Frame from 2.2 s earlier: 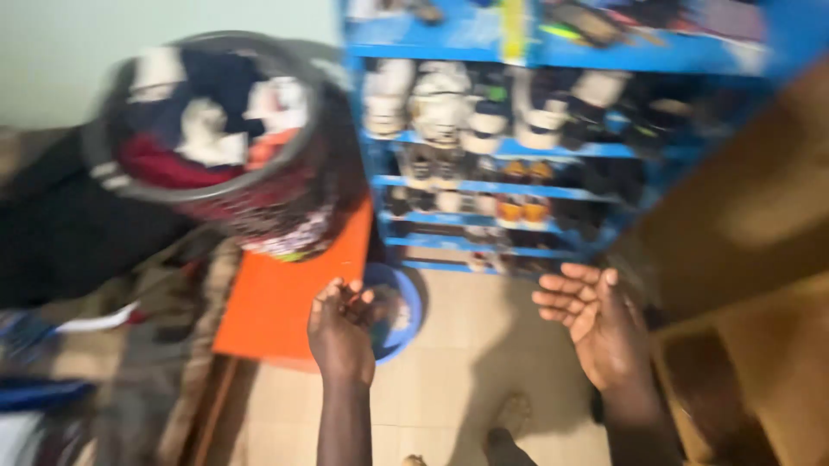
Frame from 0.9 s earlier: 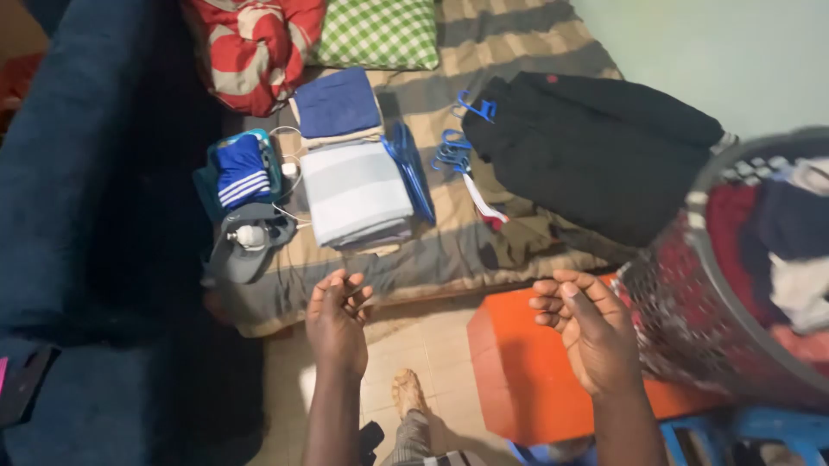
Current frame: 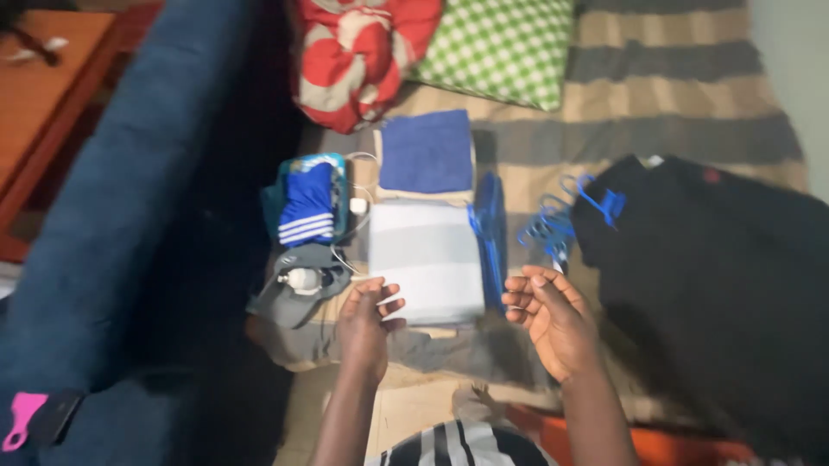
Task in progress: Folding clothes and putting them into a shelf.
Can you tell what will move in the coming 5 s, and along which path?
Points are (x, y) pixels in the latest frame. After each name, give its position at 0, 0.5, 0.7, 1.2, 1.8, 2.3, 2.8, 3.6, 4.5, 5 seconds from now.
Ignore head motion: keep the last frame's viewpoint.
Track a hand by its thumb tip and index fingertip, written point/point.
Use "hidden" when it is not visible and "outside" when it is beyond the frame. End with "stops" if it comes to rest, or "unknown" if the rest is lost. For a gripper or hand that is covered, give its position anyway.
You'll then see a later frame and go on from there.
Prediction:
bunch of dark blue hangers: (491, 239) (491, 239) (491, 239) (491, 239) (491, 239) (491, 239) (491, 239) (491, 239) (491, 239) (510, 234)
left hand: (371, 288)/(378, 282) (399, 259)/(403, 257) (399, 247)/(403, 245) (367, 225)/(376, 224) (379, 197)/(381, 197) (398, 200)/(395, 199) (392, 254)/(385, 254) (336, 270)/(337, 269) (410, 263)/(411, 243) (417, 278)/(414, 250)
right hand: (537, 285)/(524, 276) (524, 229)/(517, 224) (525, 222)/(519, 220) (472, 218)/(471, 219) (431, 231)/(434, 231) (424, 228)/(429, 233) (428, 268)/(443, 262) (429, 266)/(443, 260) (449, 231)/(461, 213) (516, 230)/(516, 225)

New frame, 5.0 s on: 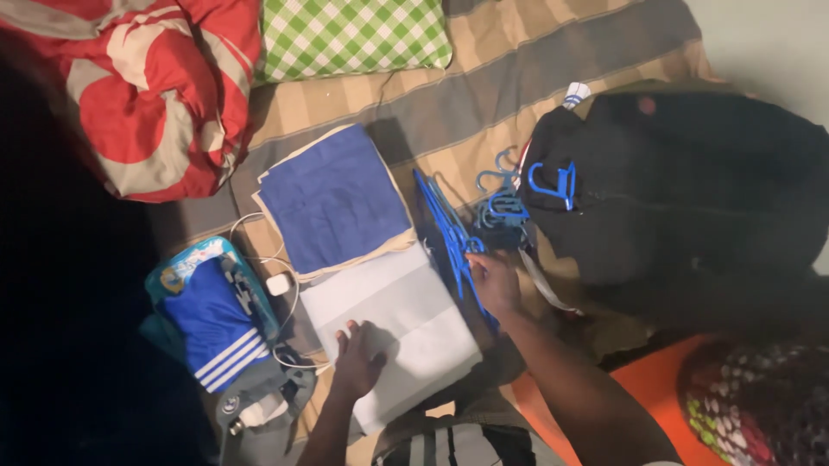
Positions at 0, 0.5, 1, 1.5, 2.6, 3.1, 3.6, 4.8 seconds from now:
black jacket on a blue hanger: (674, 201) (674, 201) (674, 201) (683, 214) (683, 238) (613, 279) (591, 385) outside
left hand: (386, 358)/(366, 324) (471, 276)/(445, 253) (483, 256)/(462, 237) (515, 271)/(506, 260) (667, 244)/(652, 218) (591, 292)/(561, 256) outside/(728, 376) outside
right hand: (472, 266)/(468, 257) (484, 271)/(472, 259) (548, 242)/(554, 229) (567, 256)/(587, 220) (719, 240)/(712, 225) outside outside outside

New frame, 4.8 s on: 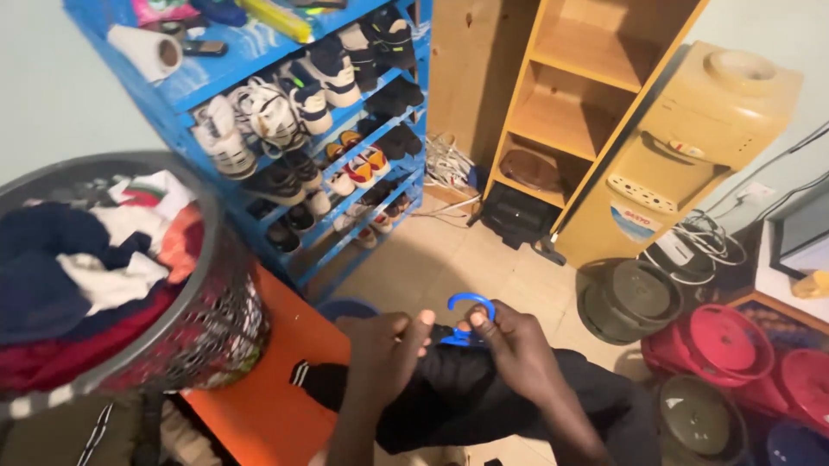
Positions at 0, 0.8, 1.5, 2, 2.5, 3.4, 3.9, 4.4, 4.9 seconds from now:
black jacket on a blue hanger: (473, 395) (508, 194) (510, 98) (496, 27) outside (484, 34) (486, 41) (464, 19) (449, 6)
left hand: (425, 314)/(415, 340) (499, 161)/(495, 155) (488, 95)/(485, 95) (519, 29)/(513, 21) (501, 8)/(500, 6) outside (471, 39)/(466, 32) (458, 39)/(447, 27) (452, 29)/(443, 15)
right hand: (478, 314)/(471, 318) (547, 167)/(545, 173) (527, 61)/(537, 66) (506, 14)/(513, 15) outside (491, 16)/(509, 3) (476, 41)/(501, 24) (435, 32)/(445, 34) outside

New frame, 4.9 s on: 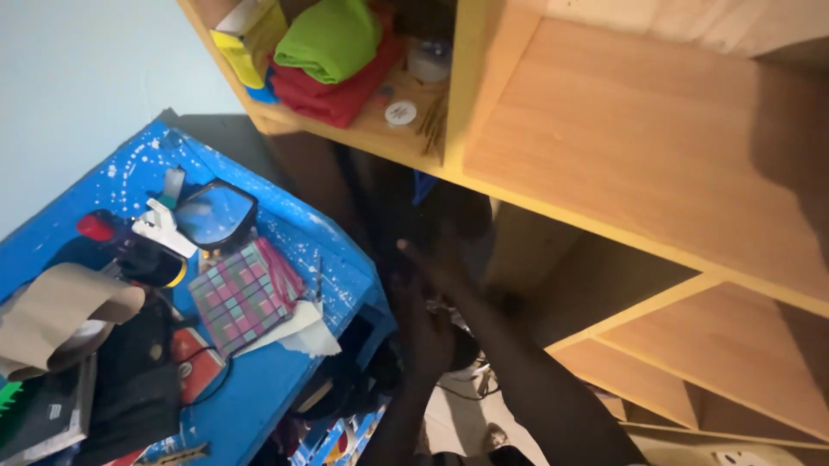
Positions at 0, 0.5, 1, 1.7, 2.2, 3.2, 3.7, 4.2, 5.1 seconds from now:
black jacket on a blue hanger: (427, 239) (418, 242) (391, 232) (412, 235) (412, 235) hidden hidden hidden hidden
left hand: (440, 306)/(418, 280) (420, 298)/(400, 281) (421, 300)/(400, 284) (466, 311)/(451, 287) outside outside unknown
right hand: (396, 249)/(420, 214) (358, 254)/(356, 247) (406, 260)/(410, 246) (498, 281)/(484, 285) (407, 440)/(396, 436) outside unknown

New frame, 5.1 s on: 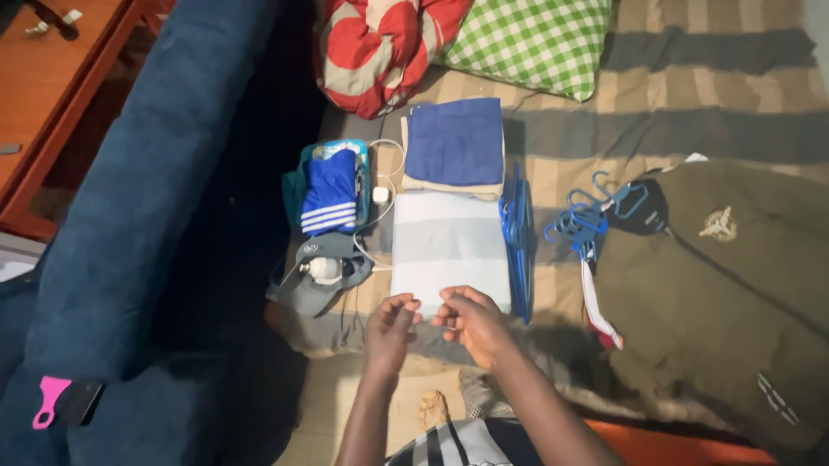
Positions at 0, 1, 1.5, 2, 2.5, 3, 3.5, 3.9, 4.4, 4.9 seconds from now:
light blue plastic hanger: (574, 246) (560, 234) (512, 220) (524, 203) (533, 213) (515, 218) (513, 185) (548, 196) (555, 146) (583, 98)
blue shorts: (455, 142) (455, 142) (455, 142) (455, 142) (455, 142) (455, 142) (455, 142) (453, 140) (475, 143) (495, 134)
left hand: (413, 307)/(413, 300) (435, 221)/(435, 220) (473, 195)/(480, 194) (409, 214)/(412, 210) (414, 279)/(410, 276) (419, 269)/(411, 261) (410, 194)/(402, 194) (426, 168)/(415, 164) (498, 190)/(494, 176) (496, 84)/(476, 85)
right hand: (449, 296)/(444, 296) (585, 243)/(583, 240) (592, 206)/(594, 197) (518, 235)/(515, 237) (532, 230)/(534, 225) (514, 217)/(511, 229) (506, 190)/(509, 196) (530, 204)/(536, 207) (506, 166)/(523, 171) (522, 133)/(550, 121)

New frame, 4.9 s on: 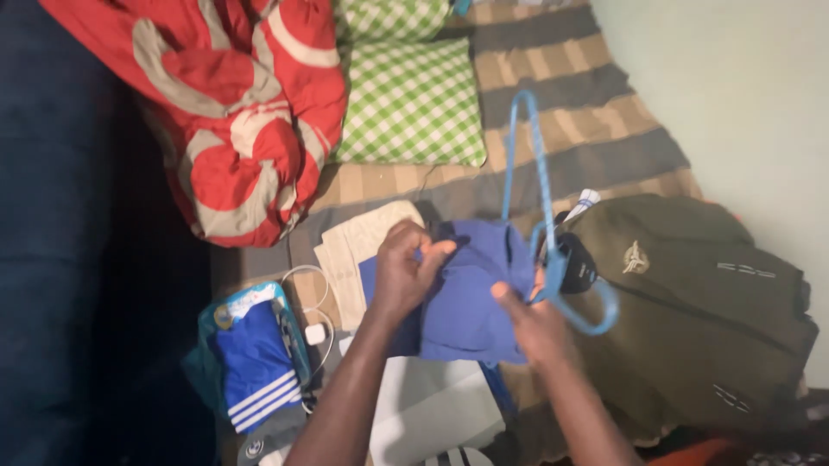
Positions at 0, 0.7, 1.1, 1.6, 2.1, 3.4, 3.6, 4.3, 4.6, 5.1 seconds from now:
light blue plastic hanger: (540, 227) (717, 209) (746, 176) (783, 253) (725, 160) (808, 265) (670, 240) (612, 256) (610, 251) (701, 273)
blue shorts: (460, 291) (519, 275) (545, 286) (561, 274) (564, 292) (522, 300) (507, 284) (507, 282) (518, 289) (588, 306)
left hand: (450, 246)/(425, 251) (468, 326)/(459, 320) (481, 290)/(447, 235) (474, 355)/(468, 336) (618, 280)/(586, 223) (605, 215)/(560, 237) (553, 181)/(527, 208) (489, 175)/(468, 192) (467, 163)/(450, 179) (522, 181)/(504, 169)
right hand: (495, 289)/(514, 258) (643, 231)/(637, 213) (661, 226)/(657, 195) (734, 226)/(729, 207) (648, 233)/(659, 207) (713, 295)/(664, 284) (645, 278)/(622, 282) (637, 273)/(618, 292) (644, 273)/(633, 296) (717, 287)/(710, 266)

